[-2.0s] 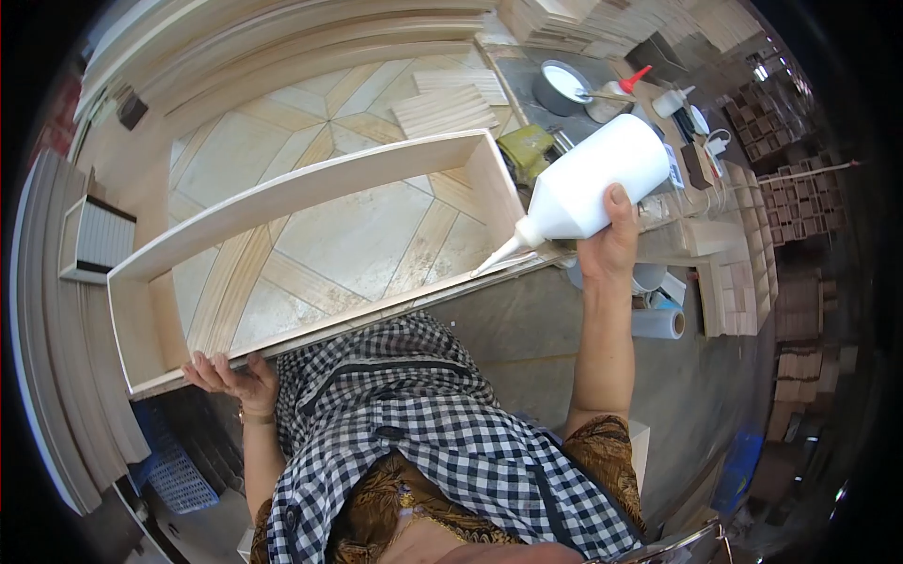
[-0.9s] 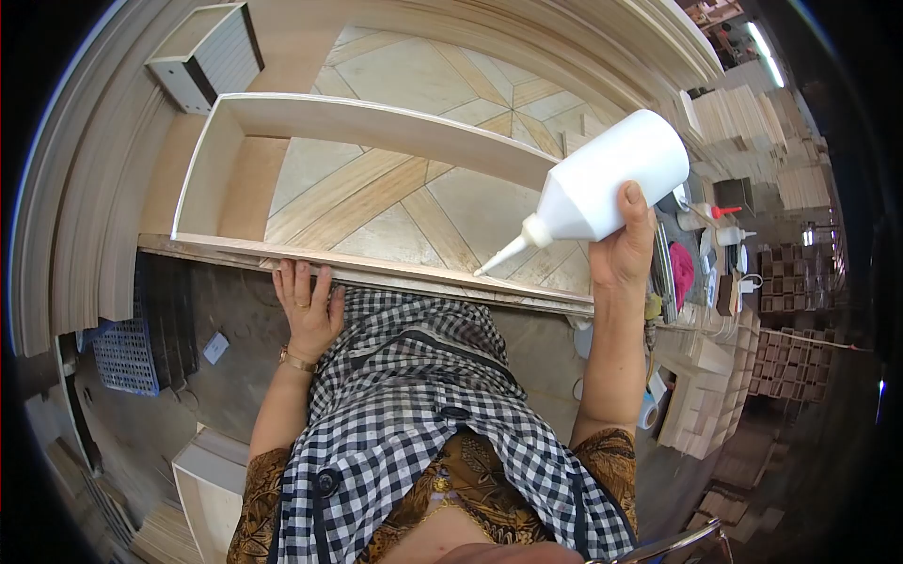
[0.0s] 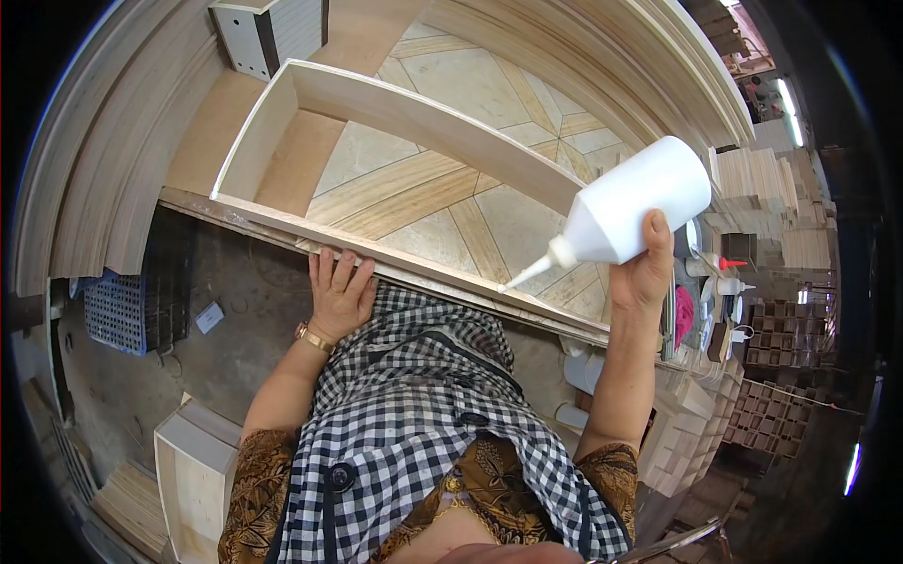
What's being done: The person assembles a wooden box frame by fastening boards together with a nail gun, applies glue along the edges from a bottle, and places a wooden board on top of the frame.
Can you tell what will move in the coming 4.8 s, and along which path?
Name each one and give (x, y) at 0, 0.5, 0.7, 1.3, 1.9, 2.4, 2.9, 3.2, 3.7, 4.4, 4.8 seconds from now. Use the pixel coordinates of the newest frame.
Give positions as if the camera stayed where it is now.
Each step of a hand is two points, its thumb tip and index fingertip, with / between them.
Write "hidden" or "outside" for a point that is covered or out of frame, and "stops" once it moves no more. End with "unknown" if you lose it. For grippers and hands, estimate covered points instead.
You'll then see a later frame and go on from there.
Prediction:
large white glue bottle: (632, 204) (578, 150) (555, 132) (462, 85) (366, 48) (307, 40) (261, 33) (248, 31) (481, 63) (654, 126) (622, 107)
right hand: (653, 211)/(644, 182) (602, 158)/(586, 132) (576, 138)/(561, 114) (484, 76)/(483, 63) (378, 33)/(397, 24) (315, 21)/(343, 12) (261, 15)/(299, 5) (245, 12)/outside (520, 24)/(488, 41) (671, 131)/(652, 113) (628, 105)/(614, 93)

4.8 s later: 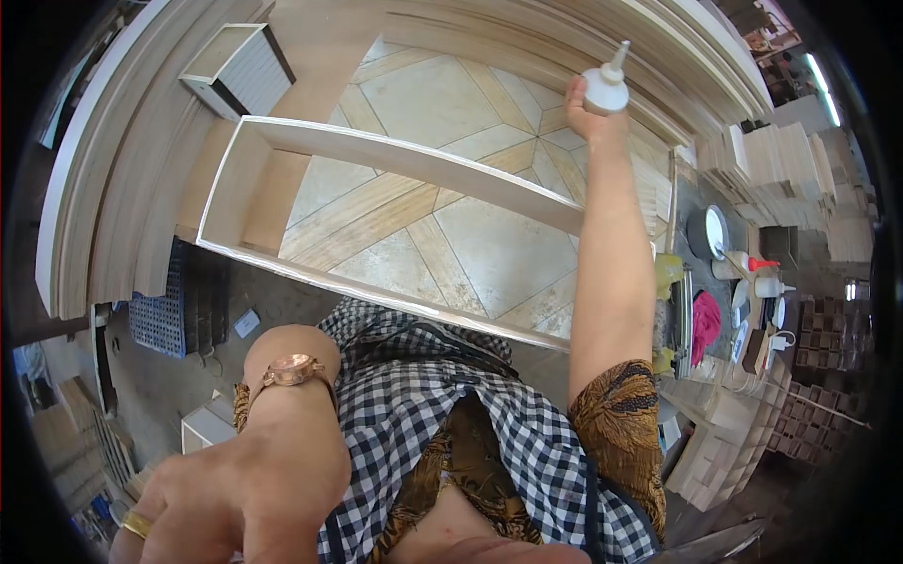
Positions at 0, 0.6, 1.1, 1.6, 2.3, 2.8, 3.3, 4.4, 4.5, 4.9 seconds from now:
thin pinkish plywood board: (78, 113) (78, 113) (78, 113) (78, 113) (95, 81) hidden (457, 231) (470, 229) (473, 231) (478, 236)
left hand: outside outside (84, 173)/(67, 151) (71, 146)/(63, 132) (50, 165)/(46, 162) unknown
right hand: (614, 87)/(597, 75) (623, 109)/(607, 87) (798, 485)/(829, 382) outside (753, 421)/(756, 389) (711, 318)/(709, 303) (683, 324)/(701, 304) (642, 257)/(659, 267) (640, 256)/(659, 266) (637, 251)/(648, 266)

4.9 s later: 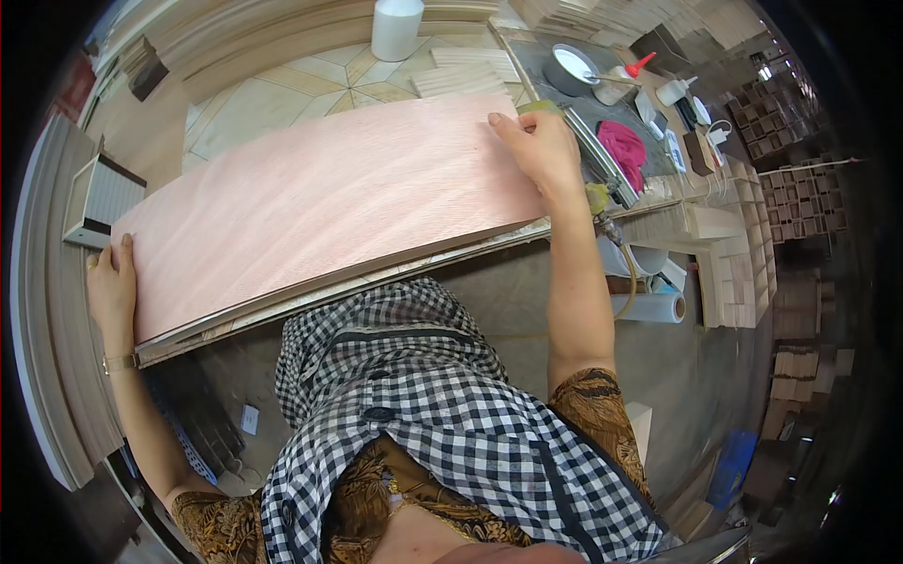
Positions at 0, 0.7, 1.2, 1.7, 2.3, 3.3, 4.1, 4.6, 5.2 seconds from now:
thin pinkish plywood board: (327, 211) (335, 206) (322, 204) (251, 231) (256, 224) (321, 195) (345, 172) (345, 172) (285, 198)
long wooden box frame: (343, 278) (343, 278) (343, 278) (343, 278) (343, 278) (343, 276) (346, 252) stops
left hand: (124, 237)/(107, 247) (128, 241)/(110, 253) (117, 260)/(99, 264) (122, 365)/(118, 347) (129, 353)/(124, 340) (126, 364)/(122, 344) (133, 352)/(127, 333) (135, 347)/(127, 333) (138, 345)/(135, 330)
right hand: (493, 122)/(522, 130) (499, 114)/(518, 130) (515, 121)/(536, 115) (568, 199)/(562, 186) (567, 207)/(564, 195) (545, 191)/(546, 182) (557, 165)/(559, 157) (548, 170)/(558, 159) (556, 177)/(560, 161)

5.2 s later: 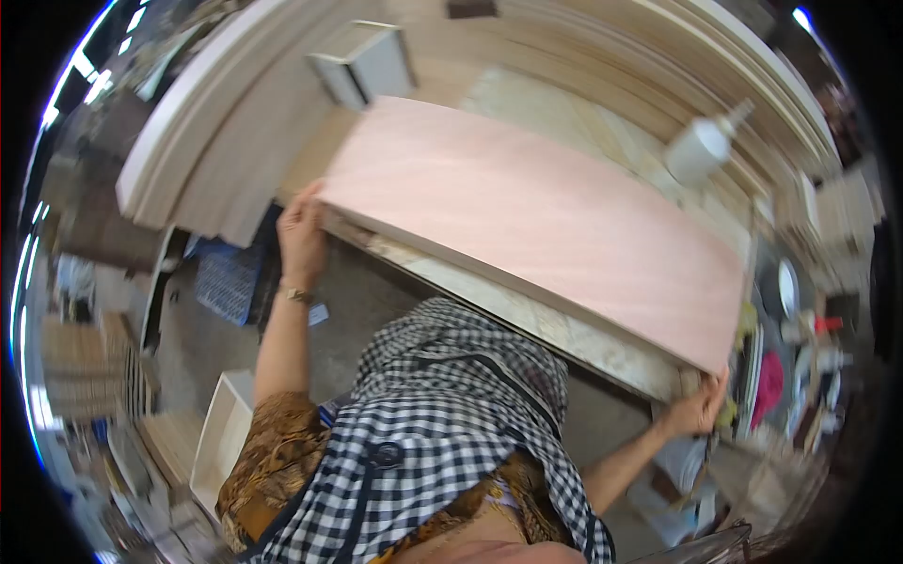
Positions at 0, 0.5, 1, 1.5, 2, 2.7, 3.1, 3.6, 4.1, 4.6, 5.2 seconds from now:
thin pinkish plywood board: (543, 226) (521, 216) (517, 212) (520, 211) (585, 235) (610, 254) (610, 252) (610, 254) (630, 267) (614, 251) (532, 207)
left hand: (316, 198)/(323, 185) (313, 199)/(318, 182) (320, 202)/(320, 189) (319, 200)/(319, 190) (378, 139)/(388, 113) (655, 204)/(651, 191) (654, 207)/(653, 194) (655, 206)/(654, 195) (653, 205)/(653, 193) (654, 205)/(653, 195) (633, 210)/(632, 204)
right hand: (713, 379)/(723, 369) (712, 379)/(730, 369) (714, 380)/(726, 372) (715, 381)/(724, 372) (703, 372)/(721, 367) (679, 358)/(694, 355) (680, 355)/(692, 354) (677, 358)/(692, 353) (625, 334)/(646, 320) (627, 327)/(642, 315) (621, 325)/(631, 316)

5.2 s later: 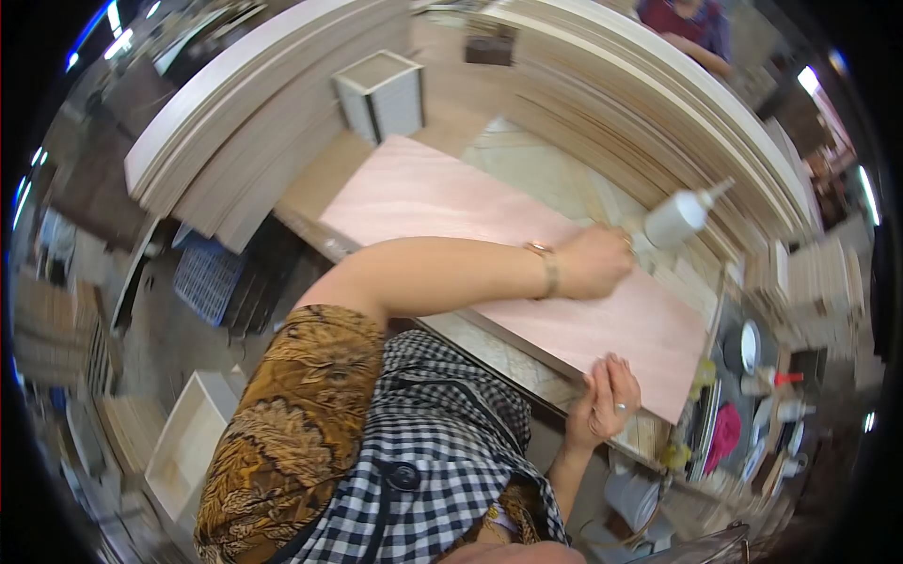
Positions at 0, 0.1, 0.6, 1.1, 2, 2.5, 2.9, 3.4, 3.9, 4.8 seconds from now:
thin pinkish plywood board: (522, 261) (515, 250) (498, 237) (539, 282) (587, 310) (598, 318) (590, 309) (520, 267) (506, 259) (557, 276)
left hand: (610, 273)/(610, 267) (612, 272)/(610, 267) (611, 268)/(607, 267) (635, 270)/(642, 253) (586, 340)/(613, 316) (578, 379)/(619, 320) (571, 369)/(615, 328) (486, 331)/(497, 279) (317, 225)/(327, 212) (331, 222)/(337, 214)
right hand: (587, 371)/(597, 365) (587, 372)/(597, 363) (631, 382)/(657, 360) (622, 352)/(650, 324) (690, 416)/(687, 408) (681, 422)/(683, 414) (679, 420)/(681, 416) (679, 425)/(682, 416) (694, 429)/(696, 416) (690, 424)/(693, 418)

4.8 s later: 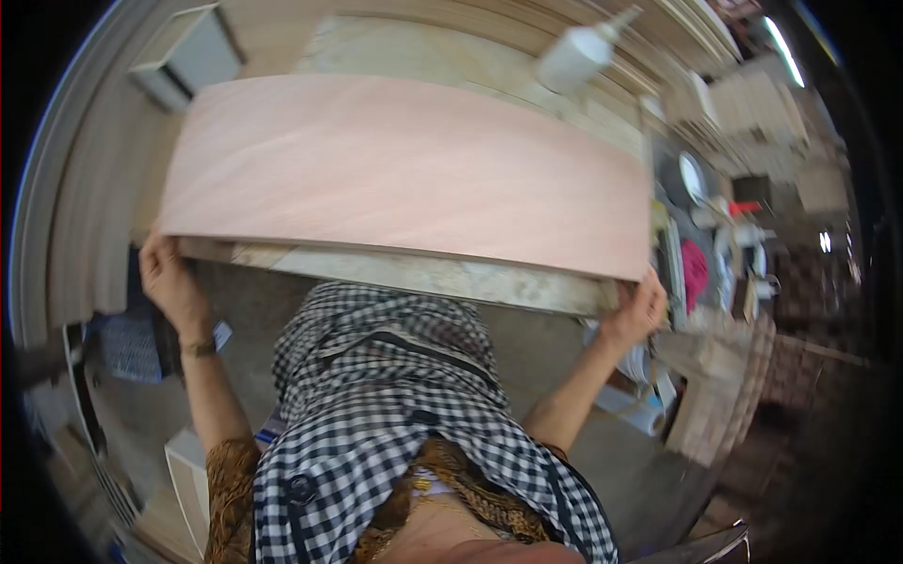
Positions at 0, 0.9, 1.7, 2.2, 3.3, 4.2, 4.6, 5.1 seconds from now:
thin pinkish plywood board: (416, 166) (463, 184) (469, 185) (476, 185) (418, 166) (353, 175) (352, 173) (412, 162)
left hand: (162, 237)/(165, 223) (156, 243)/(162, 224) (153, 243)/(161, 229) (154, 239)/(161, 226) (165, 238)/(168, 229) (162, 239)/(165, 221) (151, 236)/(159, 215) (391, 237)/(411, 200)

